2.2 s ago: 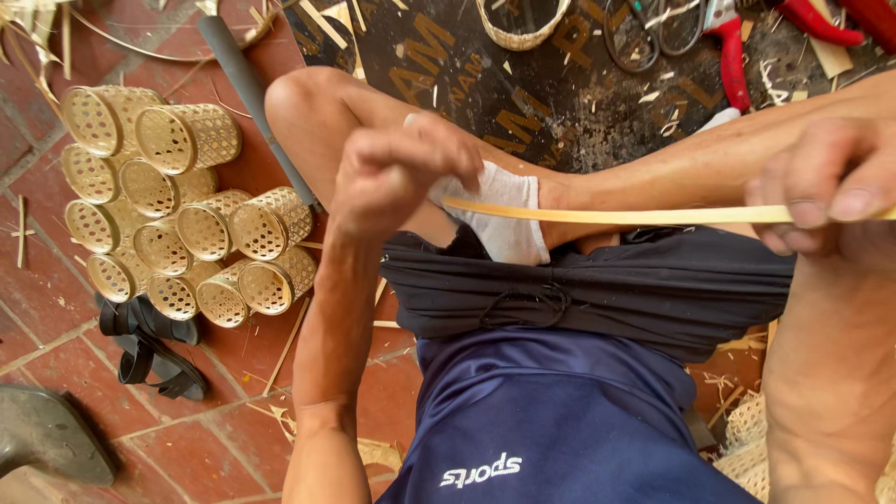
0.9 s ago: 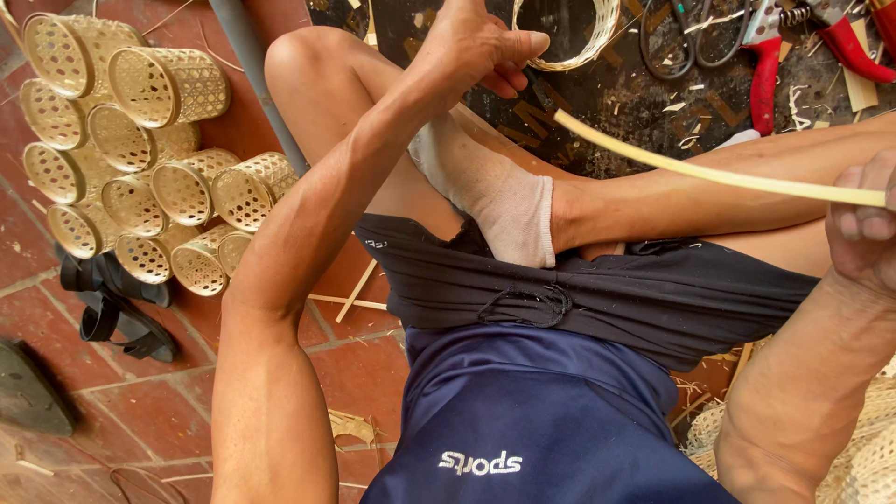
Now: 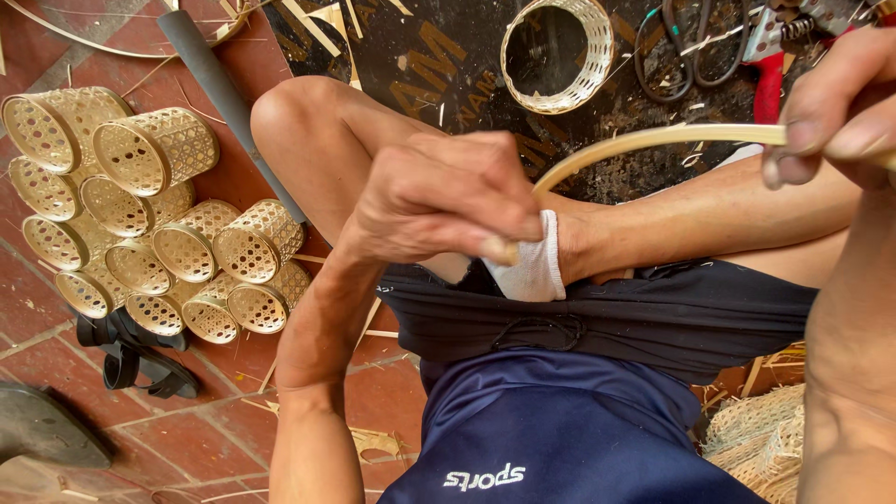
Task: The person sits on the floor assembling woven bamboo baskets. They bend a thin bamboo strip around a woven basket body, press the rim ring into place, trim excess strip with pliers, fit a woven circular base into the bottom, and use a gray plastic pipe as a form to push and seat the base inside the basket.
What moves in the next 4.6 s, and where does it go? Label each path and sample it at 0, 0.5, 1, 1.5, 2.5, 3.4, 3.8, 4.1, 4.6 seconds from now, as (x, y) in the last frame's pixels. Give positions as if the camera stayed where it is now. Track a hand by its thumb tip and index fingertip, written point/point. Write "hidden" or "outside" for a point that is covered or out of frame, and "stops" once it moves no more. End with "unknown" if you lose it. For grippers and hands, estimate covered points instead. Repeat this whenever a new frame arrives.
woven bamboo basket body: (557, 55) (564, 53) (565, 50) (565, 56) (554, 51) (544, 42) (545, 41) (550, 45) (547, 53)
thin pale bamboo rim strip: (672, 133) outside outside (568, 7) (556, 1) (546, 0) (543, 3) (547, 16) (528, 10)
left hand: (510, 259)/(528, 228) (541, 133)/(552, 114) (545, 119)/(560, 95) (547, 97)/(550, 100) (537, 120)/(539, 109) (528, 120)/(525, 112) (524, 129)/(536, 105) (527, 131)/(543, 95) (543, 128)/(545, 105)
right hand: (818, 137)/(793, 133) (592, 142)/(604, 118) (591, 140)/(598, 118) (587, 147)/(599, 124) (566, 115)/(579, 106) (575, 107)/(574, 103) (579, 107)/(580, 100) (586, 111)/(592, 104) (563, 44)/(598, 20)

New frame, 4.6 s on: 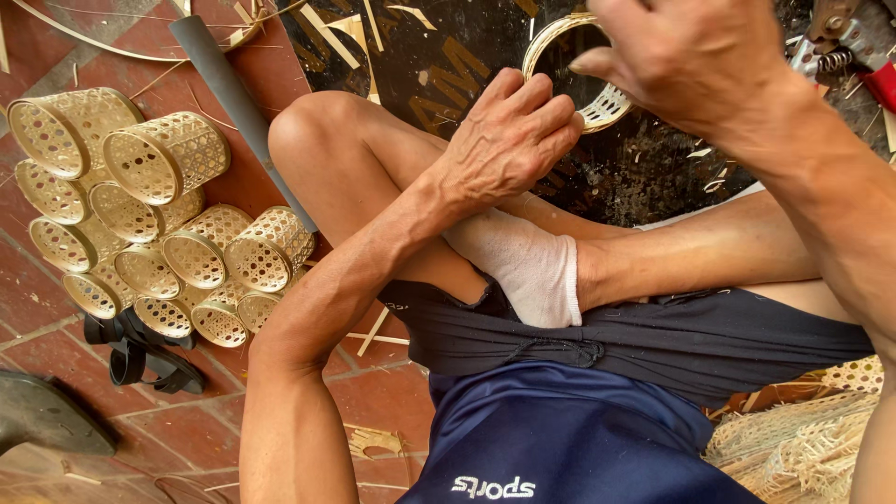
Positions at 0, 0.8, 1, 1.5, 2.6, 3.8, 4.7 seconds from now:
woven bamboo basket body: (580, 73) (585, 68) (583, 68) (583, 68) (573, 74) (579, 80) (583, 93)
thin pale bamboo rim strip: (560, 24) (572, 15) (583, 15) (559, 33) (570, 53) (576, 59) (581, 75)
left hand: (568, 144)/(572, 121) (565, 136)/(572, 116) (563, 138)/(573, 117) (560, 143)/(569, 123) (545, 142)/(551, 127) (549, 152)/(546, 141) (568, 165)/(588, 124)
right hand: (594, 62)/(634, 40) (607, 37)/(616, 35) (625, 68)/(624, 61) (594, 132)/(599, 104) (587, 131)/(618, 125) (604, 131)/(622, 124) (608, 143)/(643, 143)

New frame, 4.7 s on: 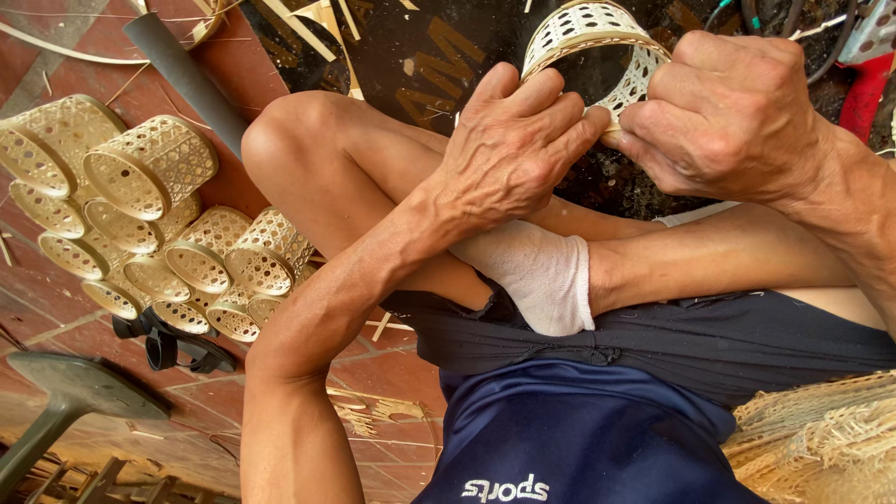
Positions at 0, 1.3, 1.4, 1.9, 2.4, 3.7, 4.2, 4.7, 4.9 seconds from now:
woven bamboo basket body: (594, 63) (591, 68) (593, 69) (593, 75) (589, 117) (572, 323) (588, 357) (589, 375) (535, 344)
left hand: (576, 152)/(598, 104) (586, 154)/(595, 129) (587, 156)/(597, 126) (582, 169)/(596, 133) (590, 152)/(616, 125) (550, 386)/(549, 372) (530, 429)/(532, 406) (525, 440)/(521, 423) (543, 416)/(555, 415)
right hand: (625, 122)/(666, 124) (615, 145)/(638, 126) (618, 149)/(640, 127) (614, 150)/(641, 135) (614, 138)/(625, 101) (605, 367)/(582, 354) (596, 421)/(621, 408) (622, 443)/(604, 423) (616, 394)/(625, 325)

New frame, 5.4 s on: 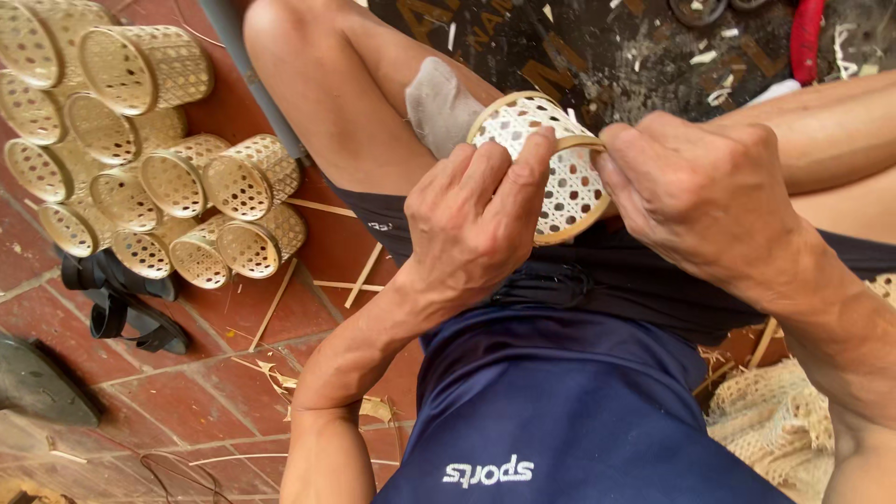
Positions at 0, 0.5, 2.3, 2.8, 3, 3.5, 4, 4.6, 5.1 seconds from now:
woven bamboo basket body: (543, 168) (534, 170) outside outside outside outside outside (611, 7) (610, 85)
left hand: (536, 165)/(550, 120) (534, 187)/(543, 145) outside outside outside outside outside (578, 16)/outside (590, 109)/(600, 68)
right hand: (604, 162)/(623, 162) (591, 143)/(630, 165) unknown

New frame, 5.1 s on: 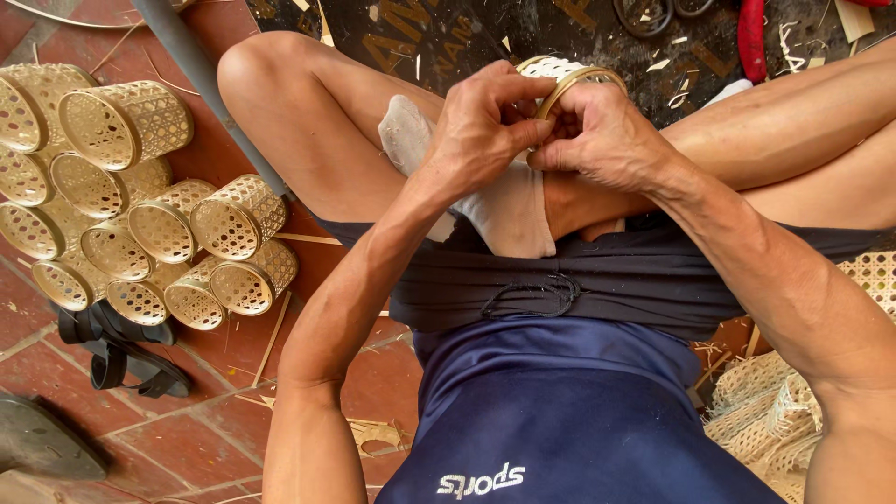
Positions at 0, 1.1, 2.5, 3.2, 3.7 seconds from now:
woven bamboo basket body: (567, 98) (592, 30) outside outside outside
left hand: (550, 123)/(555, 84) (525, 65)/(523, 25) outside outside outside
right hand: (541, 158)/(544, 142) (632, 64)/(657, 57) outside unknown

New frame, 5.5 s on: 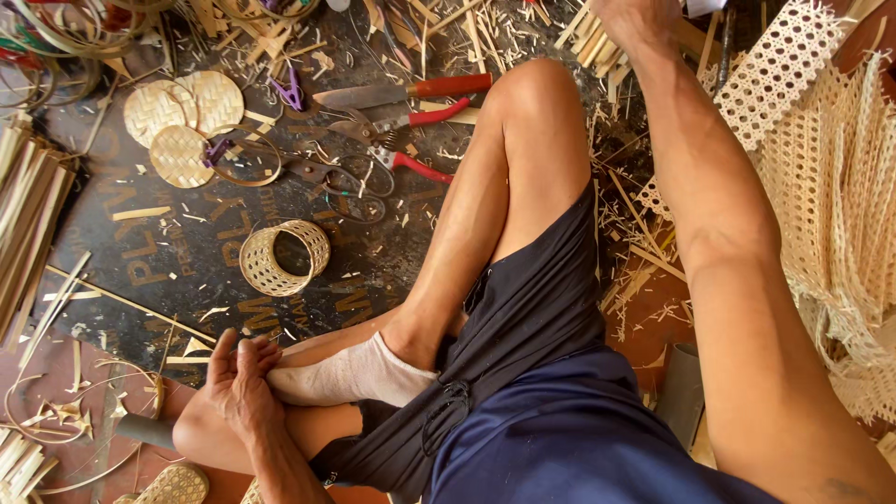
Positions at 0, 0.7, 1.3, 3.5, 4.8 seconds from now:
flat greenish bamboo strip: hidden (549, 91) (386, 229) hidden hidden
left hand: (243, 344)/(232, 332) (237, 325)/(233, 310) (316, 203)/(331, 193) (372, 271)/(375, 261) (381, 270)/(382, 262)
right hand: (609, 2)/outside (566, 127)/(545, 135) (474, 259)/(463, 290) outside (660, 10)/(656, 26)

